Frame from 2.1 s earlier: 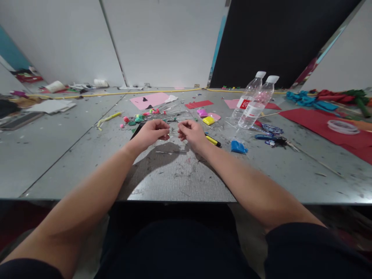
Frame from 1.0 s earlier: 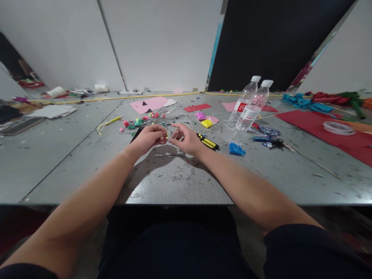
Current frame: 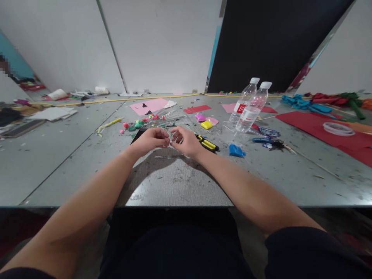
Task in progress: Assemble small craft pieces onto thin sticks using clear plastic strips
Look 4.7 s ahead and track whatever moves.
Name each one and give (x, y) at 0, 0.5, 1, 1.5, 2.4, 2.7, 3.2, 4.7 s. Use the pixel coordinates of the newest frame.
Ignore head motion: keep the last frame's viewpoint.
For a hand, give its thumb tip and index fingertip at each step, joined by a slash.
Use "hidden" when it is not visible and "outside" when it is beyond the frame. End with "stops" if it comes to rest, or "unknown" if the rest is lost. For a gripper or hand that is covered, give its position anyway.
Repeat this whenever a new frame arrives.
left hand: (169, 143)/(168, 138) (170, 139)/(166, 136) (173, 142)/(169, 140) (172, 143)/(169, 143) (169, 145)/(167, 146) (169, 139)/(166, 140) stops
right hand: (171, 144)/(170, 134) (170, 142)/(165, 131) (171, 142)/(170, 143) (171, 142)/(168, 141) (174, 142)/(168, 144) (171, 135)/(171, 131) (169, 136)/(169, 137) (172, 136)/(172, 136)

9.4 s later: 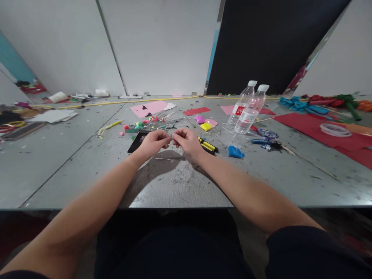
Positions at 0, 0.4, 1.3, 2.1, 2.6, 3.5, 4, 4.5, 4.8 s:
left hand: (175, 139)/(169, 142) (176, 142)/(170, 144) (171, 145)/(168, 149) (174, 132)/(172, 137) (173, 136)/(169, 138) (174, 137)/(168, 141) (174, 138)/(171, 140) (172, 138)/(167, 140) (172, 136)/(167, 140)

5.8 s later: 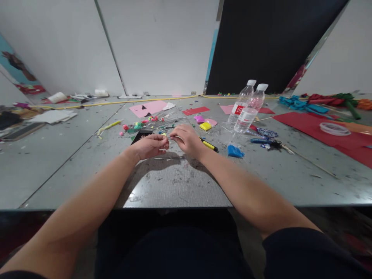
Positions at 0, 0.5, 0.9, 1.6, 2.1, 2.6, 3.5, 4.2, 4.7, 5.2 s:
left hand: (169, 142)/(165, 143) (172, 143)/(167, 145) (171, 140)/(165, 143) (170, 143)/(168, 143) (170, 140)/(168, 141) (169, 139)/(169, 138) (169, 133)/(165, 136) (168, 137)/(166, 140) (169, 136)/(168, 139) (170, 141)/(168, 142)
right hand: (170, 137)/(169, 140) (174, 139)/(172, 141) (174, 138)/(175, 136) (169, 136)/(173, 136) (169, 136)/(173, 136) (172, 134)/(181, 130) (170, 134)/(170, 137) (174, 138)/(167, 141) (170, 134)/(169, 137) (170, 137)/(170, 140)

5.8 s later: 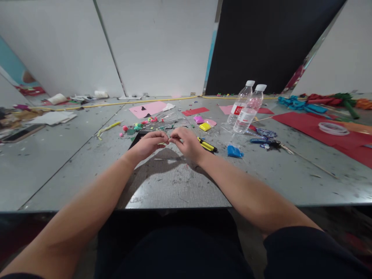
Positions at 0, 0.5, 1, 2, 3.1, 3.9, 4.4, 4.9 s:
right hand: (169, 139)/(170, 141) (170, 137)/(172, 138) (167, 136)/(169, 138) (170, 139)/(172, 139) (169, 136)/(173, 136) (169, 135)/(176, 137) (167, 136)/(176, 137) (174, 133)/(177, 134)

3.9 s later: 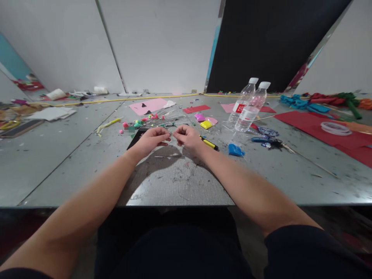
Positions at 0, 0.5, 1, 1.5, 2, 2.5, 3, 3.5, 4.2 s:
left hand: (172, 136)/(168, 137) (174, 137)/(167, 139) (175, 135)/(170, 139) (174, 135)/(169, 137) (173, 134)/(168, 137) (170, 128)/(164, 134) (170, 131)/(165, 136) (166, 128)/(163, 131) (170, 133)/(167, 134)
right hand: (169, 133)/(177, 135) (167, 134)/(176, 135) (174, 131)/(178, 132) (172, 131)/(175, 133) (168, 142)/(172, 138) (172, 134)/(174, 133) (168, 129)/(172, 130) (168, 133)/(173, 135) (168, 135)/(171, 138)

